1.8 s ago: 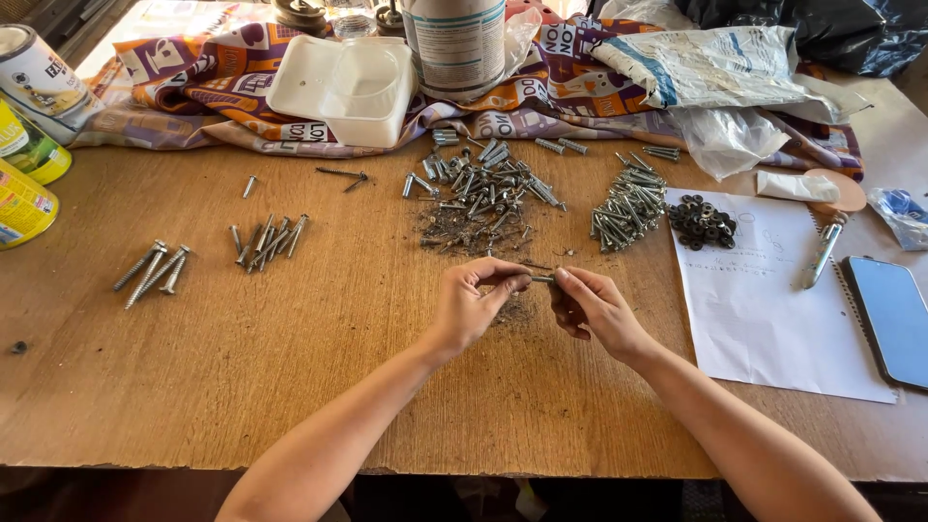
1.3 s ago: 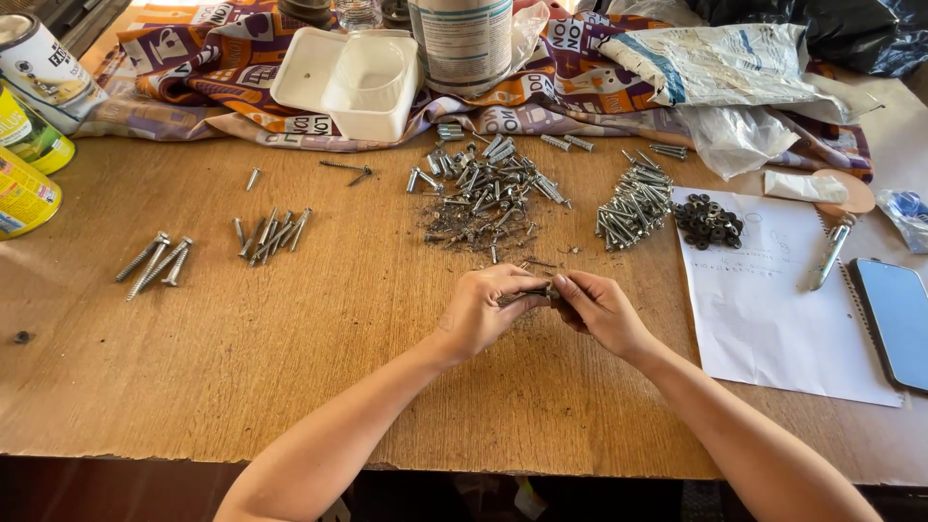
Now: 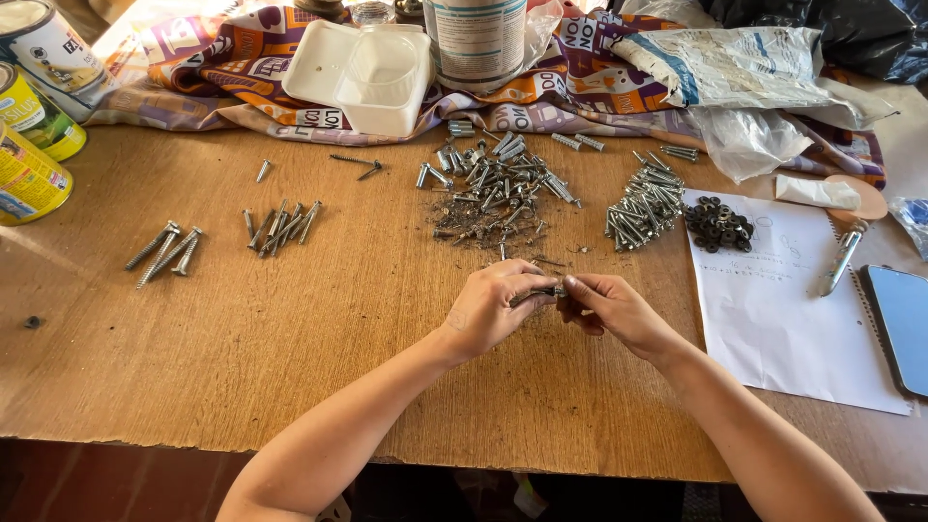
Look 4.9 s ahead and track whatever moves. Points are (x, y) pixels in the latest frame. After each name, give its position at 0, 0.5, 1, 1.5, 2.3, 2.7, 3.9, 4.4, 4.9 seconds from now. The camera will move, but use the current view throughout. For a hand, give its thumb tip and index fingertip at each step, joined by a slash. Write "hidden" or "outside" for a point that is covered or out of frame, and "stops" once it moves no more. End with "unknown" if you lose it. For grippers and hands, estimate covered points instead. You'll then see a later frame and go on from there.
right hand: (570, 281)/(559, 304) (562, 296)/(559, 290) (567, 284)/(554, 300) (574, 281)/(555, 290) (570, 283)/(557, 304) (569, 283)/(560, 302) (567, 291)/(569, 276) (576, 275)/(567, 292) (571, 288)/(569, 279)

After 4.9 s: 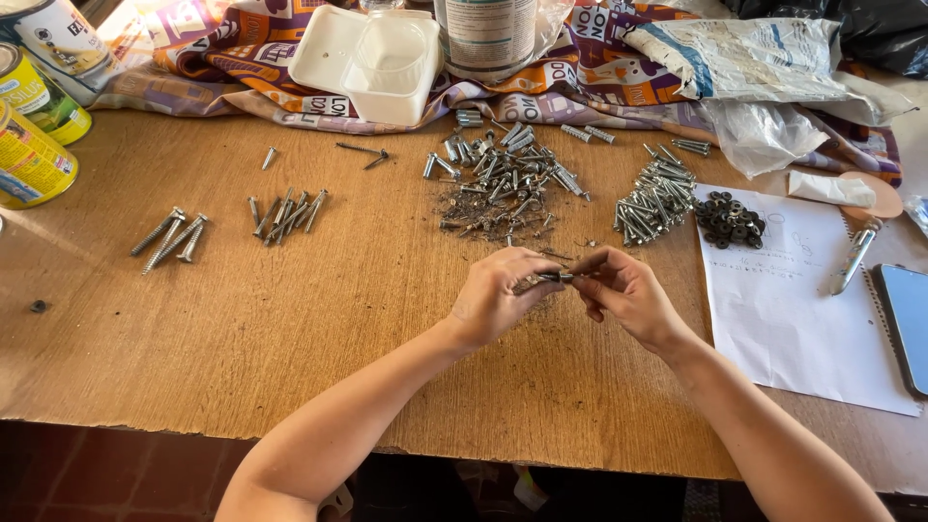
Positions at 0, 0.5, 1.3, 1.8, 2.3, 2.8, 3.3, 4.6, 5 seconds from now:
right hand: (578, 281)/(577, 272) (577, 278)/(575, 268) (583, 272)/(568, 273) (586, 268)/(568, 280) (580, 278)/(565, 283) (575, 281)/(566, 275) (580, 277)/(566, 278) (574, 277)/(564, 294) (569, 279)/(562, 273)

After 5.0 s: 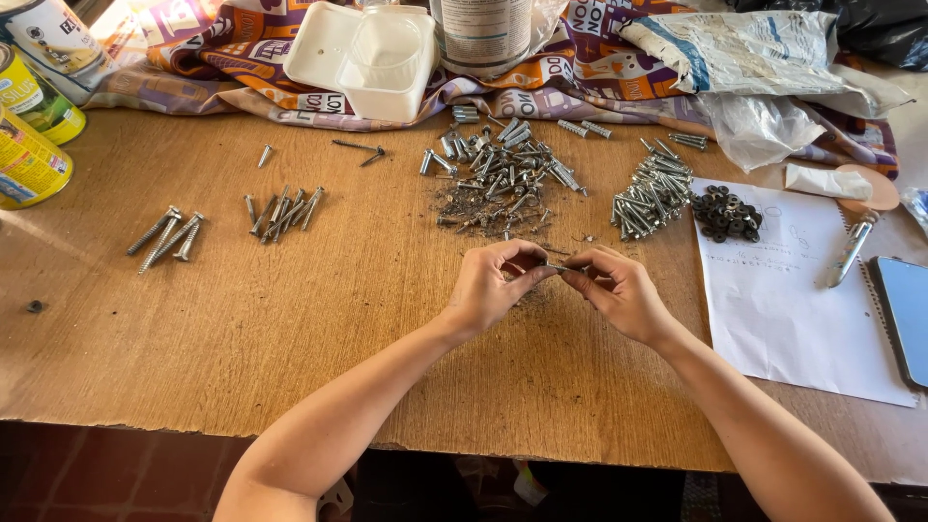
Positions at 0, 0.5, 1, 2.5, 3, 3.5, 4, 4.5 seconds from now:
silver bolt: (567, 268) (670, 208) (678, 200) hidden hidden hidden hidden hidden
black rubber washer: (550, 265) (547, 275) (555, 286) (751, 208) hidden hidden hidden hidden
left hand: (546, 274)/(547, 259) (552, 285)/(554, 273) (556, 298)/(559, 281) (459, 217)/(456, 195) (449, 209)/(444, 194) (479, 185)/(473, 175) (491, 178)/(479, 175) (560, 270)/(553, 261)
right hand: (566, 273)/(560, 268) (656, 209)/(667, 204) (663, 201)/(677, 195) (741, 198)/(747, 196) (617, 242)/(621, 236) (597, 259)/(599, 251) (597, 260)/(595, 250) (566, 281)/(573, 255)

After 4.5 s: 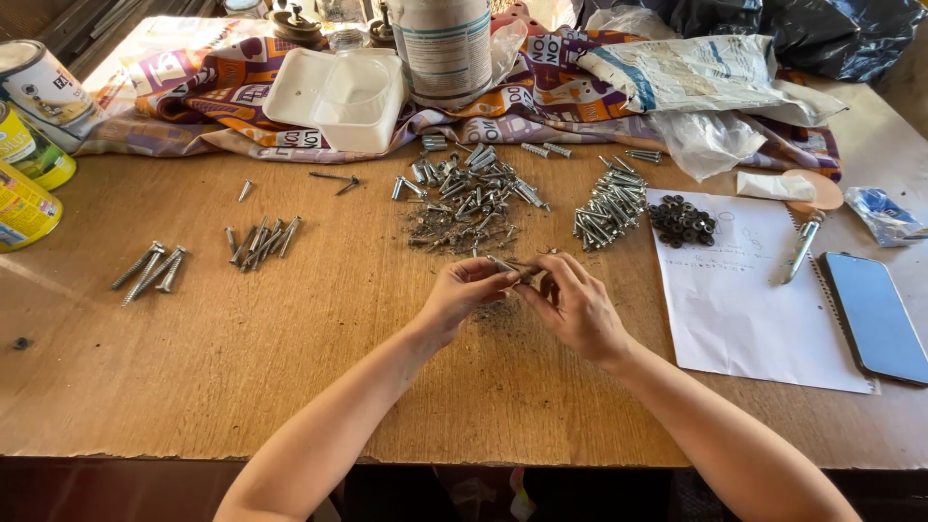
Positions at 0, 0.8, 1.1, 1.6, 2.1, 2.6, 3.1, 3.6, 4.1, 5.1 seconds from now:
silver bolt: (502, 265) (523, 279) (525, 282) (523, 278) (522, 282) (525, 280) (518, 287) stops
black rubber washer: hidden hidden hidden (533, 278) hidden hidden hidden (519, 286) stops
right hand: (521, 290)/(525, 265) (531, 281)/(532, 288) (534, 284)/(538, 298) (523, 287)/(528, 275) (530, 283)/(531, 304) (541, 268)/(530, 305) (530, 279)/(524, 299) (531, 278)/(524, 306) (525, 289)/(526, 287) (530, 290)/(524, 300)

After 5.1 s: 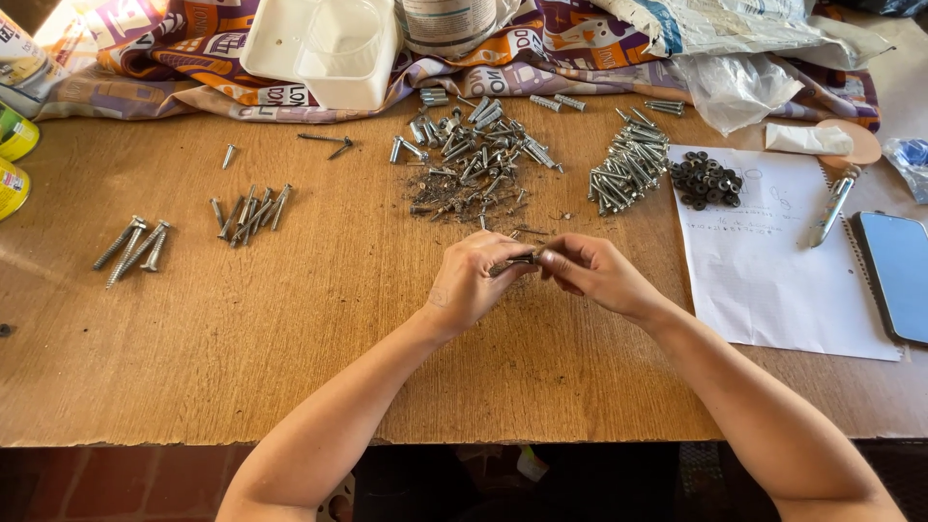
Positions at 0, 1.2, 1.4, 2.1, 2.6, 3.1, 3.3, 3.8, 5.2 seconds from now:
silver bolt: (532, 257) (545, 258) (547, 261) (541, 256) (544, 253) (543, 256) (547, 254) (545, 257) (551, 264)
right hand: (547, 261)/(539, 271) (543, 266)/(543, 257) (558, 237)/(547, 278) (549, 244)/(542, 273) (543, 262)/(543, 254) (554, 239)/(545, 276) (543, 258)/(543, 255) (555, 242)/(550, 280) (555, 246)/(552, 282)

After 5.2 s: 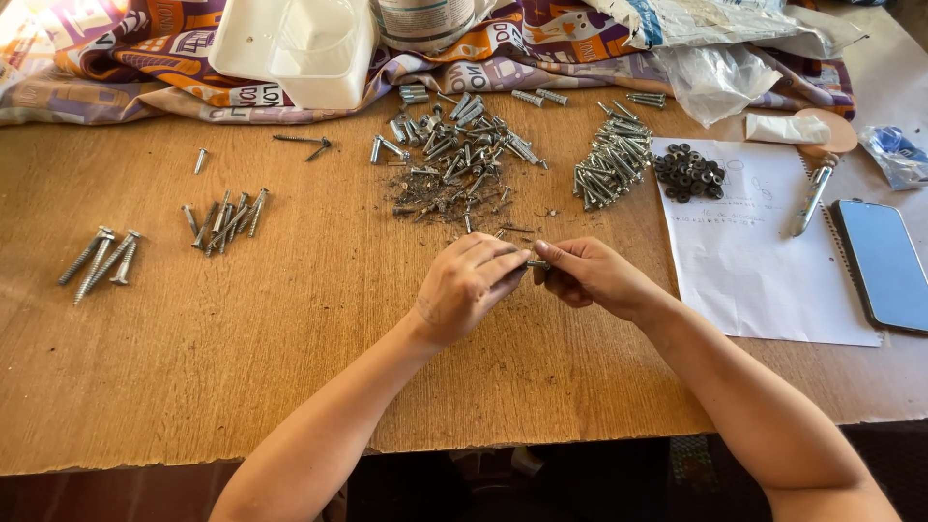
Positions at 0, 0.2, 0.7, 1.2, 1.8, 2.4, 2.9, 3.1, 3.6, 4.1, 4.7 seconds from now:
silver bolt: (536, 264) (529, 252) (533, 255) (527, 258) (533, 244) (538, 247) (534, 251) (529, 256) (536, 254) (539, 248) (648, 163)
black rubber washer: (526, 262) (517, 255) (518, 255) (521, 258) (514, 249) (518, 252) (518, 256) (518, 257) (517, 257) (504, 248) (490, 237)
left hand: (517, 274)/(525, 263) (521, 267)/(520, 251) (514, 266)/(520, 251) (522, 269)/(523, 253) (520, 264)/(516, 250) (522, 265)/(521, 248) (523, 267)/(520, 256) (519, 264)/(521, 245) (521, 268)/(518, 252) (517, 261)/(512, 251) (500, 246)/(495, 233)
right hand: (540, 245)/(539, 282) (533, 249)/(530, 248) (549, 232)/(538, 264) (538, 246)/(529, 257) (541, 247)/(535, 255) (536, 249)/(534, 246) (536, 256)/(537, 247) (532, 258)/(522, 261) (530, 259)/(528, 252) (540, 252)/(539, 249) (644, 163)/(644, 154)

